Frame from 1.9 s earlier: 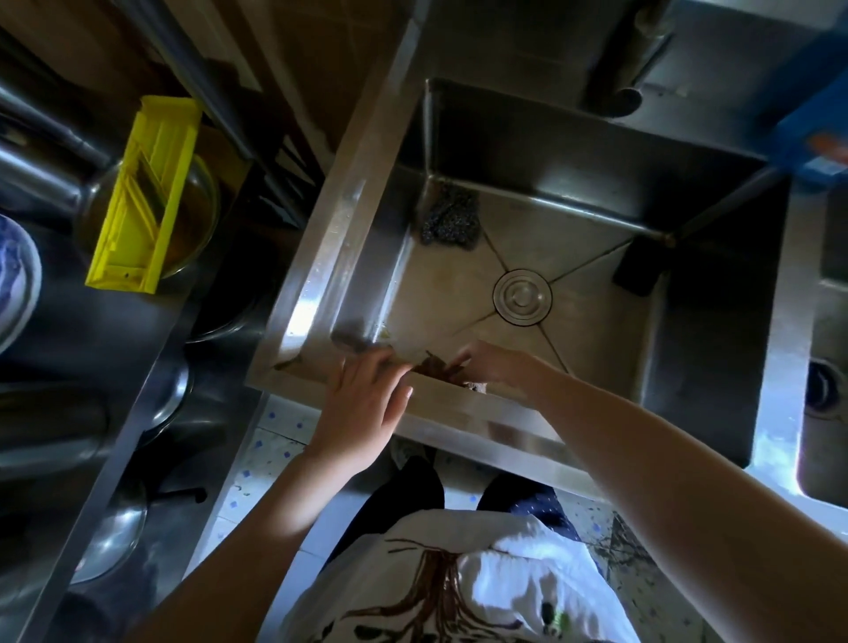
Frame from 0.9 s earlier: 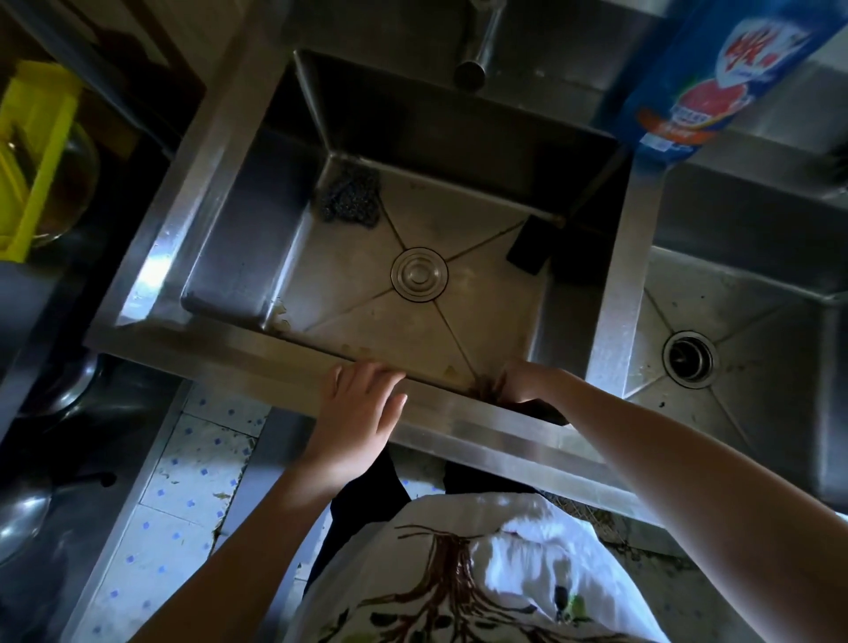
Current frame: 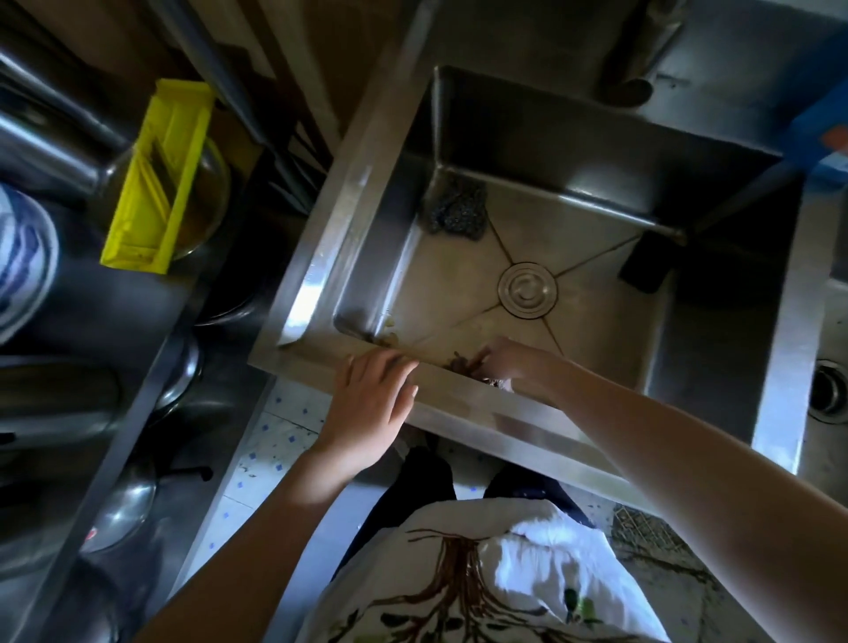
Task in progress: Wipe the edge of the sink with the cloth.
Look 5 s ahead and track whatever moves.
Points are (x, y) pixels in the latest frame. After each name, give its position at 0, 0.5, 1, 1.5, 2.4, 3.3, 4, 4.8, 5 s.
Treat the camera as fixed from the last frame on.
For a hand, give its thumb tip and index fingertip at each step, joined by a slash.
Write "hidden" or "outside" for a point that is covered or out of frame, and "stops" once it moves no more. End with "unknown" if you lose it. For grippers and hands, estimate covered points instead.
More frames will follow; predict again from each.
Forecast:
brown cleaning cloth: (470, 369) (408, 345) (434, 356) (375, 334) (402, 217) (418, 160) (408, 205) (375, 286) (412, 232)
left hand: (410, 383)/(410, 367) (361, 371)/(367, 351) (336, 308)/(339, 294) (322, 250)/(331, 229) (356, 195)/(372, 170) (371, 158)/(387, 134) (376, 153)/(394, 136) (404, 123)/(419, 112) (430, 102)/(443, 89)
right hand: (478, 375)/(474, 377) (412, 350)/(408, 347) (452, 363)/(447, 358) (371, 326)/(377, 327) (392, 212)/(396, 215) (413, 158)/(413, 152) (402, 208)/(399, 199) (371, 288)/(371, 279) (416, 232)/(415, 227)

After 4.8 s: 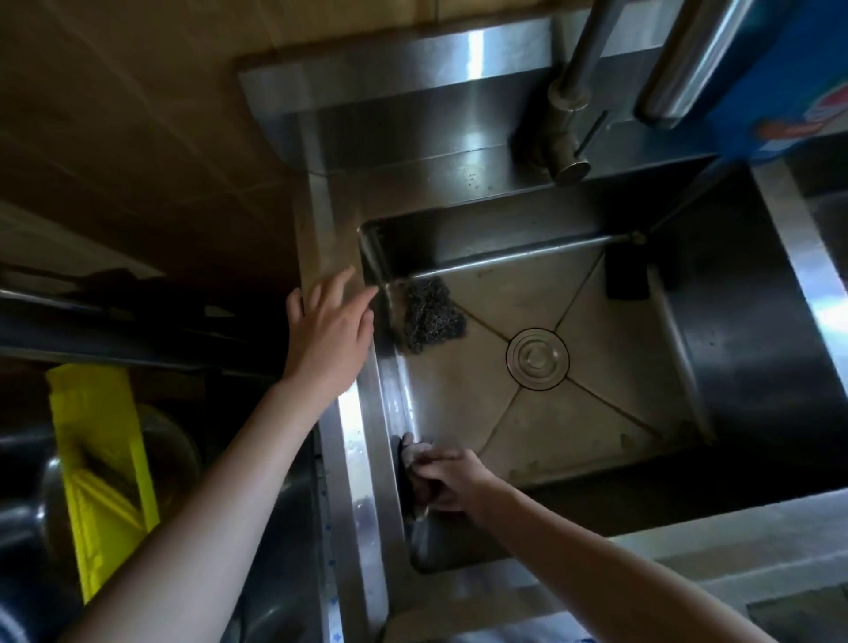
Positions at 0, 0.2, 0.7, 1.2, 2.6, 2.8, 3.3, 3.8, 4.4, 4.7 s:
brown cleaning cloth: (419, 475) (423, 396) (546, 240) (499, 223) (605, 216) (634, 210) (507, 234) (538, 223) (485, 169) (396, 176)
left hand: (366, 310)/(370, 286) (380, 276)/(382, 252) (442, 221)/(443, 183) (414, 232)/(444, 179) (415, 235)/(436, 197) (415, 234)/(431, 198) (419, 241)/(441, 183) (401, 251)/(406, 195) (351, 264)/(354, 212) (331, 268)/(337, 224)
right hand: (414, 478)/(412, 472) (428, 396)/(421, 388) (559, 228)/(552, 233) (494, 219)/(493, 223) (588, 216)/(591, 212) (606, 213)/(612, 205) (509, 236)/(512, 232) (526, 241)/(545, 212) (478, 191)/(490, 154) (378, 214)/(374, 183)

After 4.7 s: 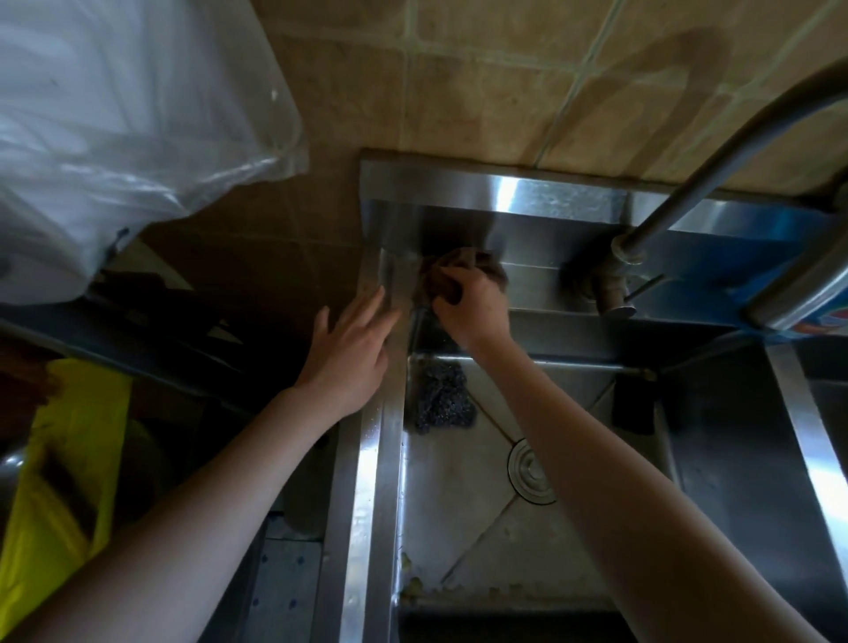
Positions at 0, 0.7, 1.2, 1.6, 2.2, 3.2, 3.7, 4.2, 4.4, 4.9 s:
brown cleaning cloth: (461, 272) (539, 282) (454, 282) (552, 320) (614, 346) (599, 363) (523, 398) (522, 379) (510, 396) (505, 390)
left hand: (384, 340)/(400, 301) (404, 353)/(415, 314) (378, 364)/(388, 335) (419, 359)/(426, 329) (469, 329)/(479, 293) (470, 337)/(478, 294) (470, 331)/(479, 292) (470, 336)/(479, 293) stops
right hand: (436, 300)/(438, 271) (530, 309)/(539, 281) (450, 313)/(445, 285) (540, 358)/(546, 328) (602, 354)/(611, 350) (588, 381)/(583, 369) (540, 431)/(525, 413) (517, 403)/(510, 370) (521, 426)/(499, 406) (506, 416)/(490, 389)

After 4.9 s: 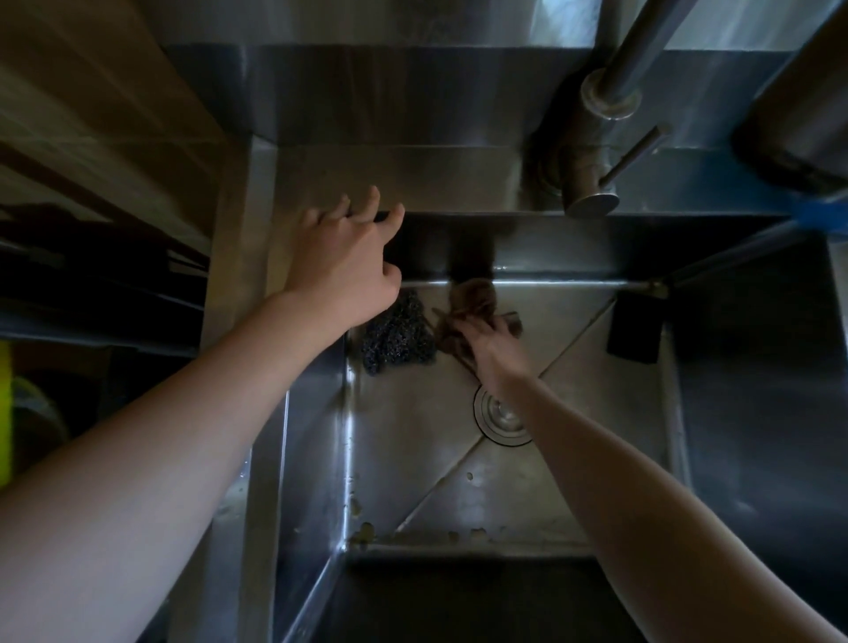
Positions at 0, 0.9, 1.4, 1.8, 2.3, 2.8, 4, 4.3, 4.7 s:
brown cleaning cloth: (472, 320) (474, 329) (520, 305) (465, 375) (369, 446) (361, 426) (367, 528) (435, 519) (354, 483)
left hand: (387, 261)/(399, 197) (387, 264)/(397, 200) (389, 263)/(394, 209) (373, 276)/(385, 200) (291, 377)/(298, 310) (253, 484)/(262, 418) (269, 610)/(249, 557) (280, 641)/(252, 578) (273, 641)/(259, 573)
right hand: (473, 349)/(455, 319) (489, 361)/(463, 329) (508, 327)/(504, 293) (482, 409)/(450, 379) (384, 465)/(359, 449) (372, 447)/(357, 435) (393, 572)/(385, 555) (455, 548)/(444, 537) (370, 506)/(356, 492)

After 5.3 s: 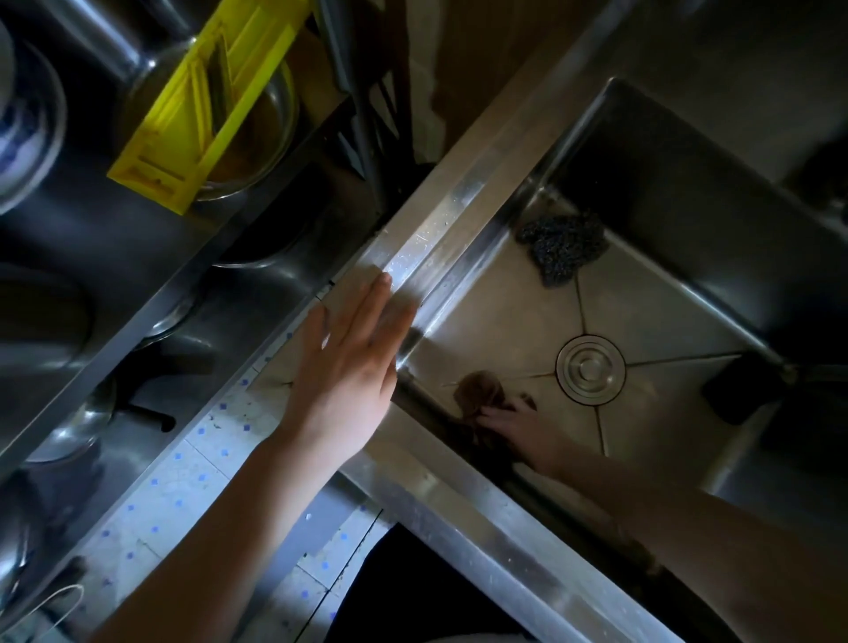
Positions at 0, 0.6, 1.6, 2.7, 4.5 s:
brown cleaning cloth: (485, 403) (469, 398) (492, 412) (530, 443) (657, 510)
left hand: (382, 357)/(403, 300) (428, 471)/(438, 443) (491, 497)/(496, 488) (481, 500)/(491, 485) outside/(654, 602)
right hand: (487, 433)/(465, 415) (466, 430)/(455, 424) (497, 442)/(486, 423) (535, 485)/(517, 476) (687, 540)/(674, 509)

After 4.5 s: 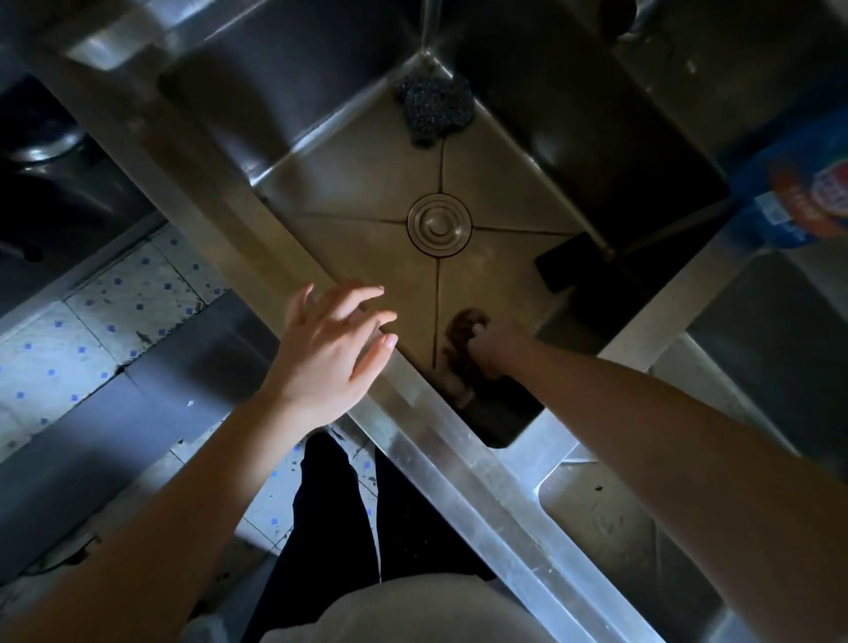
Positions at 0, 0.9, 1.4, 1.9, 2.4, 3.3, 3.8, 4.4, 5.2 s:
brown cleaning cloth: (465, 339) (493, 330) (500, 332) (481, 335) (475, 320) (446, 333) (420, 323) (348, 246) (324, 221)
left hand: (388, 330)/(385, 322) (371, 322)/(371, 314) (369, 325)/(369, 317) (364, 315)/(365, 307) (363, 286)/(363, 279) (347, 281)/(348, 273) (287, 194)/(289, 193) (229, 139)/(240, 144) (203, 99)/(211, 87)
right hand: (481, 361)/(482, 345) (478, 350)/(484, 333) (487, 366)/(500, 339) (484, 359)/(480, 330) (481, 346)/(478, 323) (445, 350)/(450, 335) (430, 350)/(422, 329) (352, 274)/(343, 261) (320, 243)/(318, 230)

